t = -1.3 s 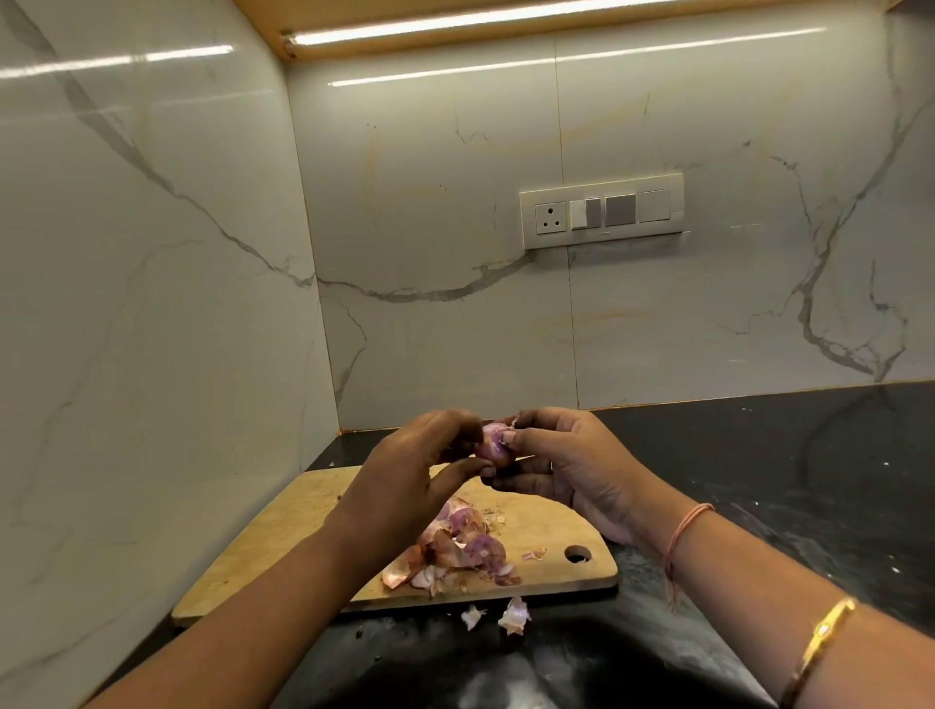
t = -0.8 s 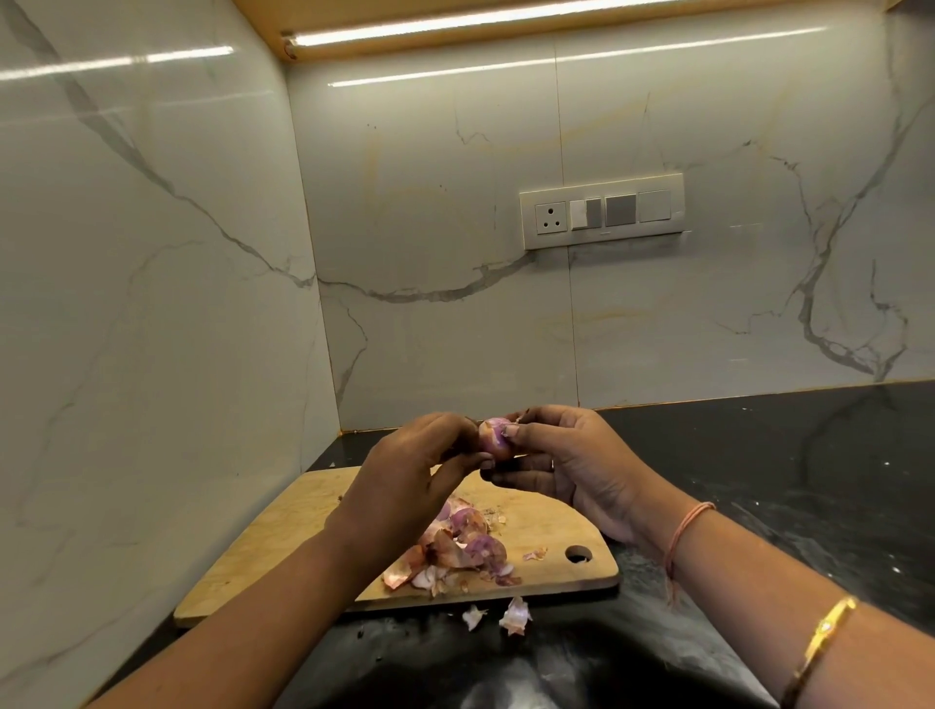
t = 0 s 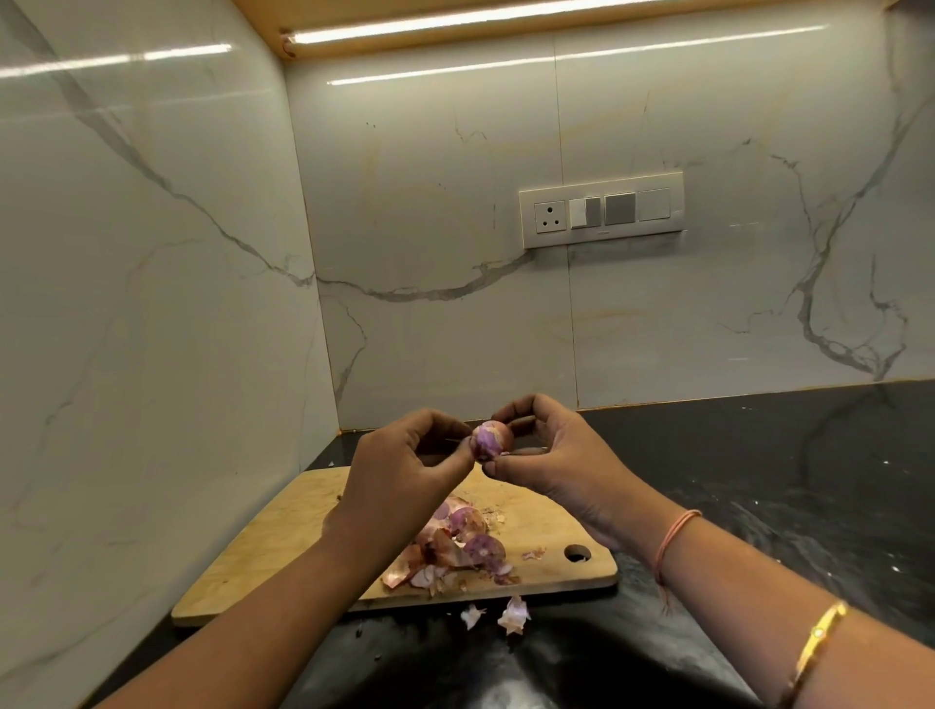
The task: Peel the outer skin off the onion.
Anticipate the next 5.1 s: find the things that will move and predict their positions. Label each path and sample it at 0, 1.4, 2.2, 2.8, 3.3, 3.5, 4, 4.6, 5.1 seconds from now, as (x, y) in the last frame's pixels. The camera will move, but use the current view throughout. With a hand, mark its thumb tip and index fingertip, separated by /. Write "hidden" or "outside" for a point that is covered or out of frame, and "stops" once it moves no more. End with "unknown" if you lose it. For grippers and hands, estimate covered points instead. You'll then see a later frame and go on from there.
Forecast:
left hand: (478, 443)/(480, 431) (468, 439)/(463, 437) (489, 470)/(497, 427) (482, 459)/(495, 421) (480, 460)/(481, 436) (485, 444)/(481, 422) (453, 431)/(457, 426) (481, 451)/(484, 450) (482, 450)/(486, 442)
right hand: (480, 472)/(487, 425) (462, 469)/(477, 427) (493, 427)/(478, 437) (496, 427)/(484, 445) (497, 431)/(488, 424) (494, 450)/(494, 416) (492, 448)/(478, 429) (487, 463)/(473, 430) (492, 460)/(475, 425)

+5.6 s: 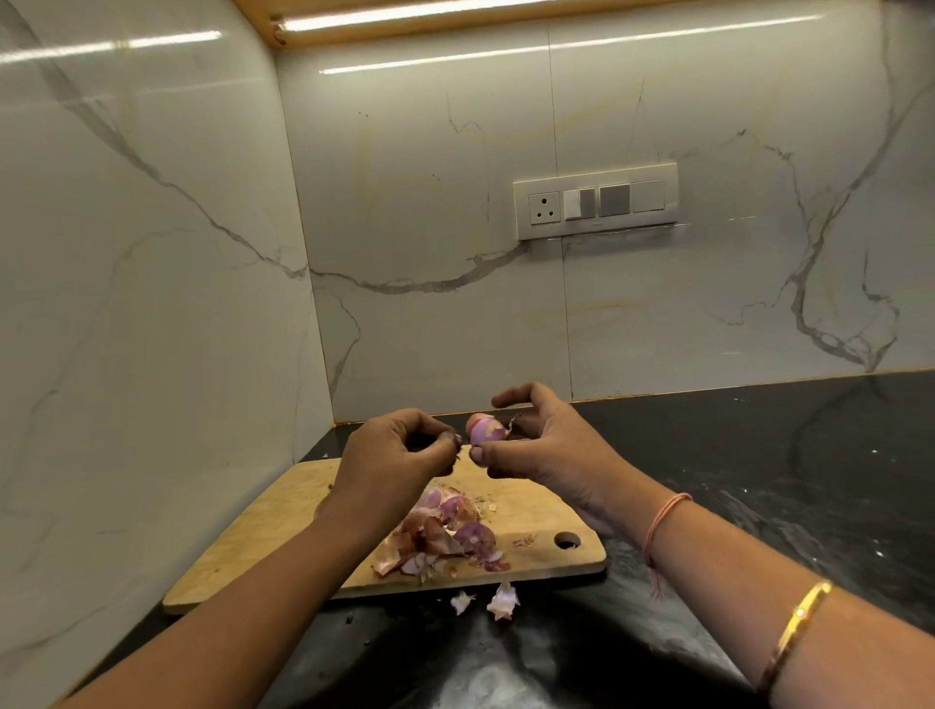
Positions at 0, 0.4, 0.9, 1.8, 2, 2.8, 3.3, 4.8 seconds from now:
left hand: (452, 432)/(459, 435) (464, 437)/(476, 424) (474, 451)/(479, 430) (470, 457)/(475, 412) (475, 464)/(490, 419) (466, 462)/(481, 420) (464, 452)/(463, 435) (453, 442)/(460, 427)
right hand: (468, 457)/(483, 405) (466, 465)/(472, 424) (466, 475)/(463, 429) (471, 457)/(471, 407) (475, 458)/(476, 396) (479, 442)/(472, 418) stops

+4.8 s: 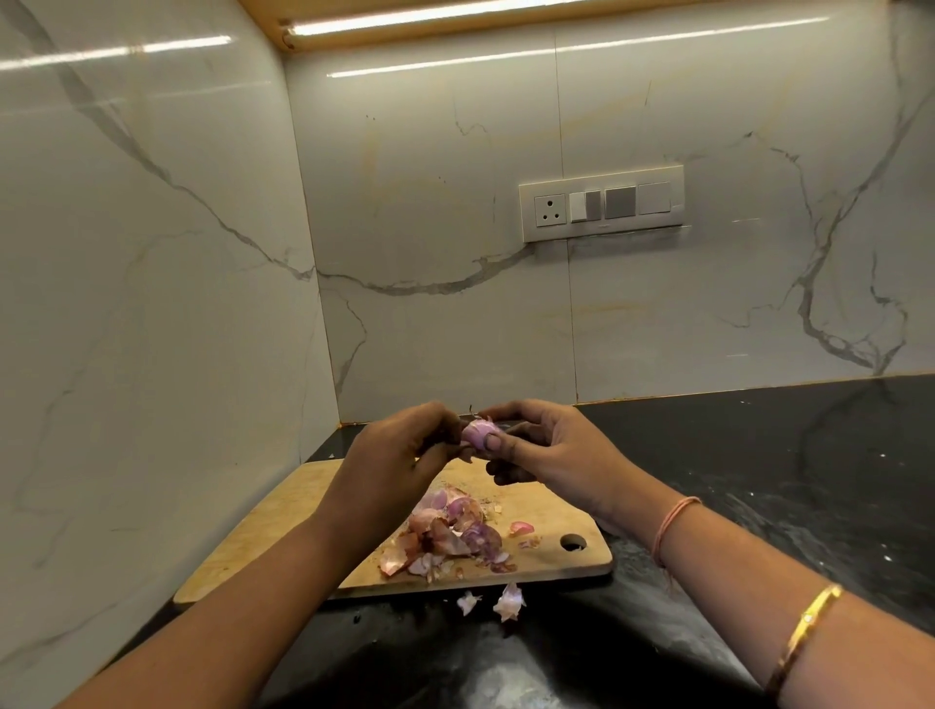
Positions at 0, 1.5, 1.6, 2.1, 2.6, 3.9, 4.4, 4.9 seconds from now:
left hand: (460, 443)/(466, 428) (464, 438)/(463, 450) (462, 439)/(463, 449) (478, 432)/(475, 427) (457, 435)/(473, 420) (478, 436)/(476, 430) (445, 426)/(452, 423) (425, 425)/(442, 418)
right hand: (477, 441)/(472, 423) (471, 459)/(477, 425) (478, 454)/(475, 423) (472, 462)/(479, 424) (478, 446)/(475, 422) (474, 475)/(469, 426) stops

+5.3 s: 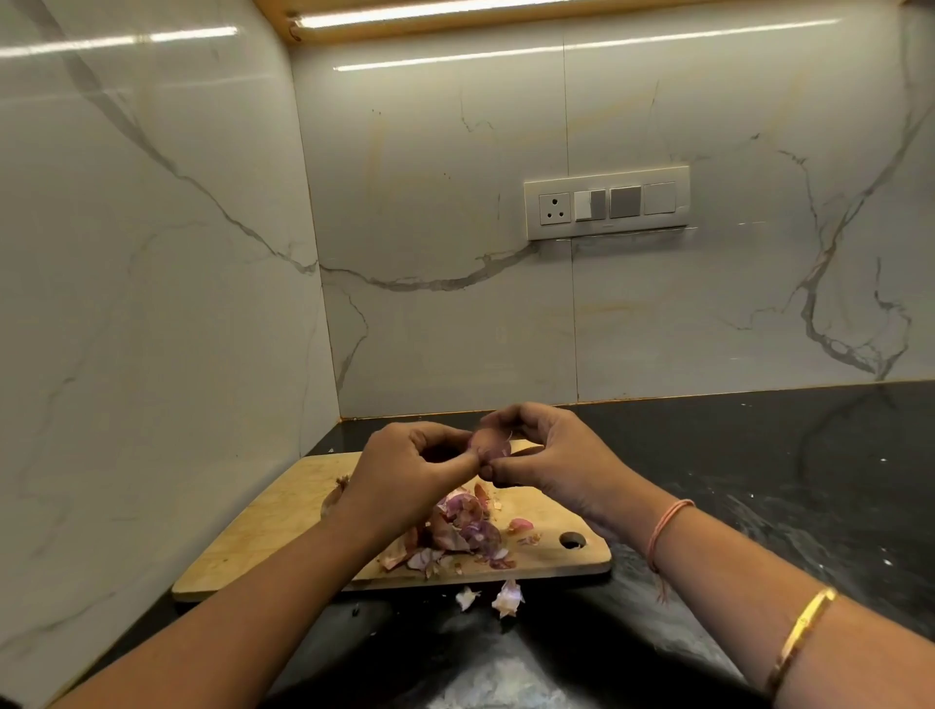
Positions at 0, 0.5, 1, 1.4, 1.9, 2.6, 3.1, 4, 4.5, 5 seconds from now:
left hand: (485, 444)/(487, 429) (477, 446)/(485, 440) (461, 432)/(479, 409) (473, 434)/(478, 438) (459, 421)/(463, 423) (480, 429)/(478, 418) (453, 430)/(478, 413) (467, 429)/(479, 419) (465, 430)/(467, 430) (430, 417)/(427, 421)
right hand: (478, 475)/(473, 428) (476, 480)/(469, 431) (470, 471)/(478, 427) (466, 473)/(487, 426) (474, 463)/(483, 423) (478, 453)/(482, 414) (481, 445)/(473, 417) (481, 469)/(461, 415) (473, 470)/(465, 421) (482, 476)/(469, 424)

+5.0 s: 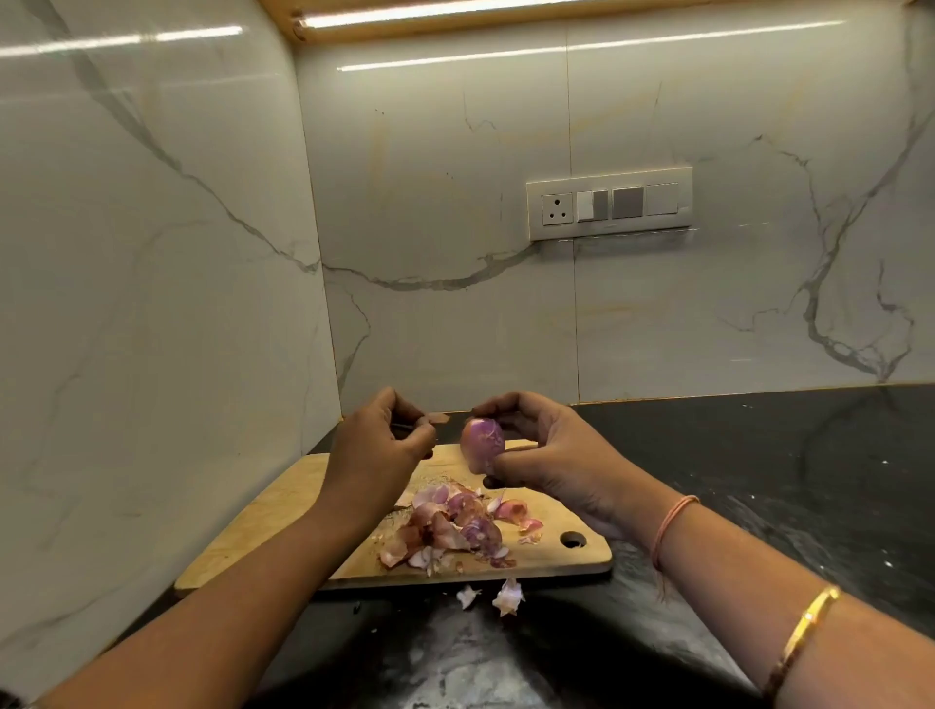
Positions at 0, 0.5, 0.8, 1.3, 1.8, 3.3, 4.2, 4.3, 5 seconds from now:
left hand: (432, 416)/(429, 419) (489, 460)/(491, 417) (483, 458)/(495, 438) (486, 458)/(492, 440) (493, 460)/(502, 436) (473, 447)/(482, 431) (456, 435)/(475, 431) (455, 436)/(474, 432) (455, 437)/(468, 423)
right hand: (483, 475)/(470, 423) (491, 445)/(468, 427) (496, 446)/(476, 444) (496, 438)/(485, 447) (496, 435)/(483, 448) (493, 427)/(473, 425) (481, 444)/(488, 414) (483, 444)/(487, 413) (497, 439)/(476, 430)

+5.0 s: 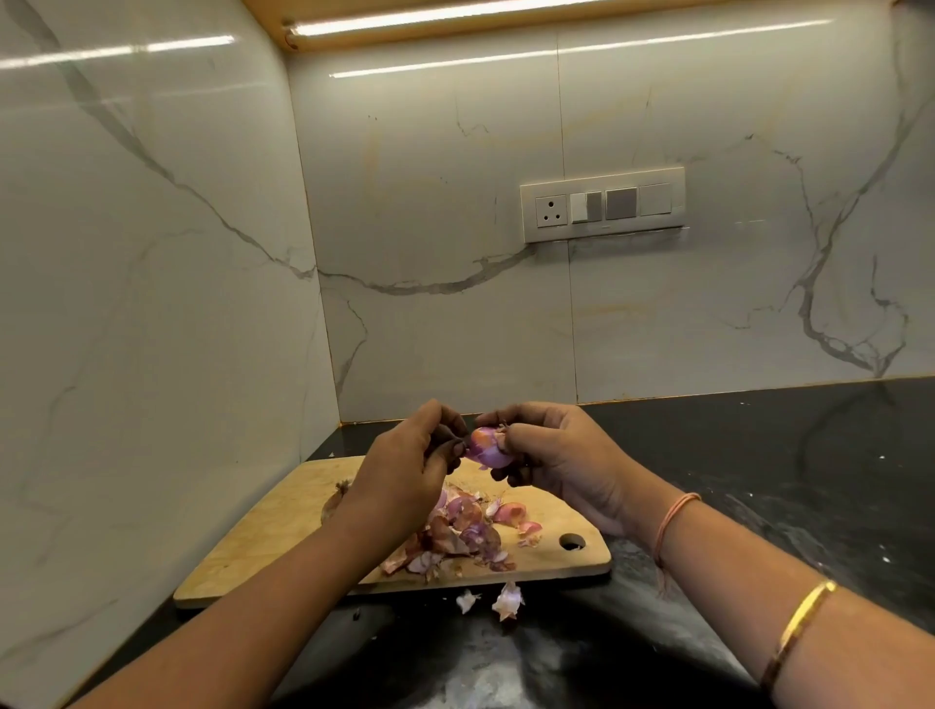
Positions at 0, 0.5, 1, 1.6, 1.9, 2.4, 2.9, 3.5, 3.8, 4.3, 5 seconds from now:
left hand: (452, 441)/(465, 427) (479, 454)/(495, 419) (484, 466)/(491, 447) (484, 460)/(488, 447) (482, 458)/(494, 431) (475, 455)/(484, 442) (454, 442)/(474, 444) (458, 444)/(472, 422) (477, 452)/(485, 410) (450, 435)/(470, 410) (453, 432)/(444, 403)
right hand: (495, 442)/(473, 434) (505, 435)/(482, 443) (503, 438)/(480, 448) (501, 429)/(481, 442) (500, 427)/(482, 443) (493, 429)/(475, 438) (482, 453)/(479, 421) (469, 477)/(467, 433) (477, 469)/(476, 427) (466, 470)/(469, 421) (467, 460)/(472, 420)

